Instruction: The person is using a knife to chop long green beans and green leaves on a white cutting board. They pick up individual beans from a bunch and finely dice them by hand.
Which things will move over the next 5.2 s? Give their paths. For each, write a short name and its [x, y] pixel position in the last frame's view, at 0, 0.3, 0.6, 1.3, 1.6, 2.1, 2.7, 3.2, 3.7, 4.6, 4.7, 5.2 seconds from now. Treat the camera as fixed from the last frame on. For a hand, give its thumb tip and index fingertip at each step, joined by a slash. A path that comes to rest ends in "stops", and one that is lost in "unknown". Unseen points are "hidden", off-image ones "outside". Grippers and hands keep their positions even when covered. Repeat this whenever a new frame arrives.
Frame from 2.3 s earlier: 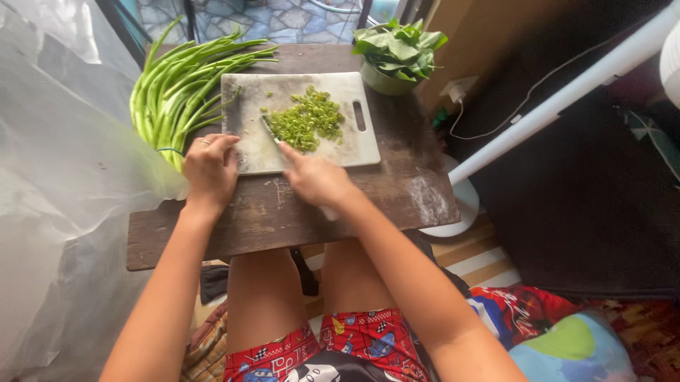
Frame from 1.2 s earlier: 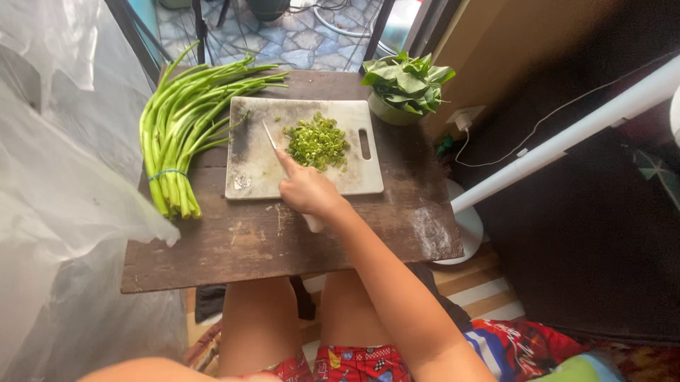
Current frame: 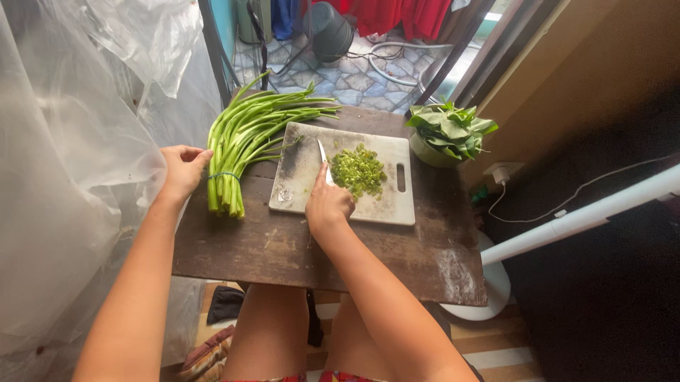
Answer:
white-handled knife: [328, 183] [330, 186] [329, 184] [254, 207] [249, 206] [327, 209] [304, 227] [293, 209] [292, 211] [348, 210] [346, 220] [343, 223]
thin green bean stalk: hidden hidden hidden hidden [231, 111] [265, 129] [308, 152] [308, 152] [308, 152] [308, 152] [308, 152] [303, 148]
thick curved green bean stalk: [214, 136] [206, 145] [207, 139] [217, 115] [216, 58] [258, 72] [309, 122] [318, 121] [320, 122] [271, 134] [263, 151] [263, 151]
left hand: [210, 154]/[204, 153] [216, 160]/[208, 159] [208, 156]/[198, 144] [220, 146]/[214, 148] [207, 91]/[198, 89] [243, 95]/[237, 87] [280, 151]/[278, 142] [281, 154]/[280, 144] [281, 156]/[279, 147] [244, 167]/[226, 147] [247, 168]/[226, 143] [290, 152]/[295, 145]
right hand: [322, 195]/[330, 160] [323, 198]/[332, 164] [325, 203]/[328, 162] [260, 226]/[244, 184] [256, 228]/[242, 185] [319, 216]/[324, 175] [295, 235]/[292, 195] [291, 213]/[288, 177] [286, 213]/[284, 177] [340, 218]/[345, 176] [336, 225]/[340, 186] [336, 232]/[334, 200]

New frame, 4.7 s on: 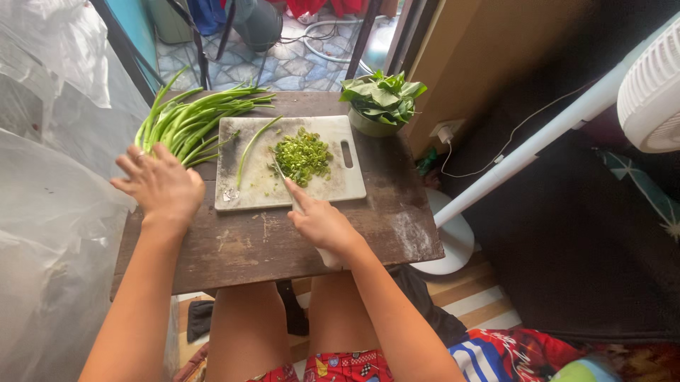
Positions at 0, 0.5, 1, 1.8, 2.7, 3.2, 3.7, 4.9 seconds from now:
white-handled knife: [300, 207] [297, 210] [290, 206] [292, 191] [296, 198] [286, 194] stops
thin green bean stalk: [250, 146] [246, 143] [235, 162] [246, 197] [252, 200] stops
left hand: [186, 174]/[158, 152] [232, 150]/[237, 141] [229, 179]/[234, 152] [255, 164]/[265, 162] [257, 164]/[267, 160] [258, 165]/[267, 161] [255, 165]/[261, 161] [255, 165]/[258, 163]
right hand: [290, 214]/[287, 174] [290, 221]/[284, 189] [281, 215]/[274, 184] [283, 201]/[282, 166] [294, 206]/[287, 176] [281, 201]/[278, 172] [290, 209]/[283, 178] [282, 207]/[279, 176]

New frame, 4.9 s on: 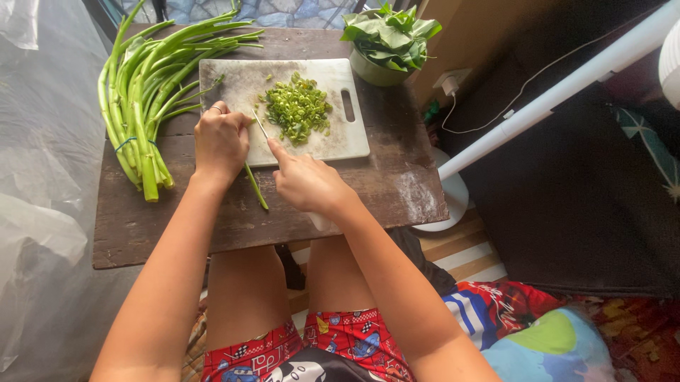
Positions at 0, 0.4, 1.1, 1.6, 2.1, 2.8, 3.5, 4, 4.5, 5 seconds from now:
white-handled knife: [283, 162] [272, 154] [278, 161] [283, 167] [276, 159] [281, 160] [271, 154] [282, 158] [286, 165] [281, 162]
thin green bean stalk: [245, 162] [248, 163] [249, 162] [247, 159] [248, 161] [249, 161] [248, 157] [237, 170] [233, 170] [238, 174]
left hand: [244, 122]/[248, 119] [245, 121]/[250, 118] [241, 119]/[247, 116] [239, 121]/[241, 116] [241, 120]/[242, 116] [241, 117]/[240, 117] [242, 117]/[240, 116] [247, 124]/[250, 115] [250, 133]/[252, 127] [249, 137]/[256, 134]
right hand: [280, 173]/[274, 136] [278, 169]/[266, 126] [274, 171]/[268, 134] [286, 179]/[275, 143] [270, 169]/[263, 131] [281, 170]/[272, 132] [271, 168]/[261, 128] [276, 167]/[270, 128] [278, 177]/[274, 135] [271, 170]/[269, 131]

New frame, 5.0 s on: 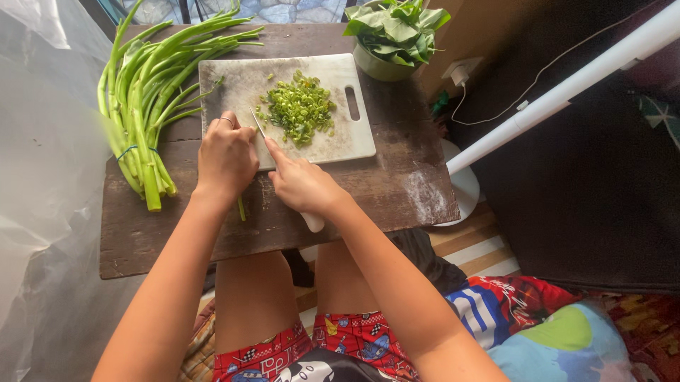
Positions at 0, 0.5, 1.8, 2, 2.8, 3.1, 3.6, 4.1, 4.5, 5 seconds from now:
thin green bean stalk: [238, 178] [240, 183] [244, 144] [244, 140] stops
left hand: [248, 140]/[255, 137] [251, 144]/[251, 143] [241, 147]/[249, 135] [242, 145]/[248, 132] [234, 142]/[244, 134] [234, 142]/[244, 132] [230, 140]/[242, 133] [232, 138]/[241, 131] [228, 141]/[241, 136] [230, 142]/[243, 138]
right hand: [271, 173]/[268, 133] [286, 185]/[276, 145] [277, 189]/[267, 148] [270, 177]/[261, 137] [278, 186]/[264, 146] [275, 171]/[257, 131] [285, 183]/[267, 144] [276, 174]/[257, 134] [285, 184]/[267, 145] [271, 173]/[253, 131]

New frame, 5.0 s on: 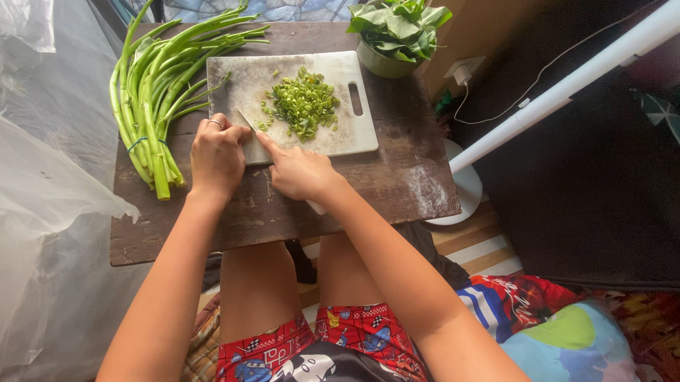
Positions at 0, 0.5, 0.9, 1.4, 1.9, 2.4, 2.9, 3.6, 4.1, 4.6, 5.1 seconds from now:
white-handled knife: [273, 155] [281, 166] [275, 154] [281, 166] [270, 158] [287, 162] [287, 164] [299, 169] [285, 162] [297, 174] [279, 156]
left hand: [237, 138]/[248, 135] [234, 137]/[246, 133] [243, 133]/[243, 130] [239, 137]/[241, 135] [240, 138]/[242, 137] [251, 133]/[253, 130] stops
right hand: [275, 168]/[259, 127] [285, 179]/[268, 142] [278, 168]/[261, 129] [278, 180]/[265, 141] [273, 170]/[257, 131] [283, 175]/[270, 135] [284, 176]/[271, 136] [303, 185]/[284, 146] [285, 176]/[271, 136] [296, 189]/[282, 149] [281, 171]/[265, 132]

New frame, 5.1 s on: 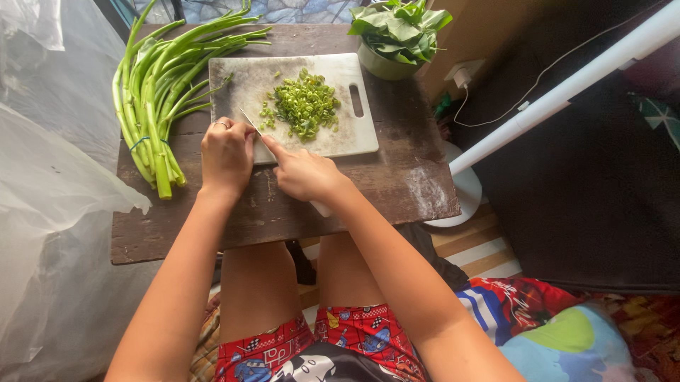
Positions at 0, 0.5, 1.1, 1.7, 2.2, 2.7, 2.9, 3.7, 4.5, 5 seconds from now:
white-handled knife: [278, 156] [294, 170] [295, 153] [290, 166] [294, 170] [287, 167] [281, 160] [279, 158] [284, 170] [285, 171]
left hand: [253, 133]/[251, 129] [243, 143]/[250, 133] [255, 139]/[257, 135] [254, 141]/[260, 138] [252, 139]/[259, 136] [254, 140]/[257, 137] [252, 138]/[255, 137] [253, 138]/[256, 135] [254, 143]/[254, 138] [244, 148]/[252, 144]
right hand: [280, 170]/[265, 133] [291, 180]/[281, 143] [284, 163]/[277, 121] [287, 178]/[275, 141] [294, 185]/[280, 145] [284, 180]/[274, 142] [277, 172]/[268, 133] [277, 171]/[267, 133] [284, 184]/[271, 145] [285, 185]/[271, 145]

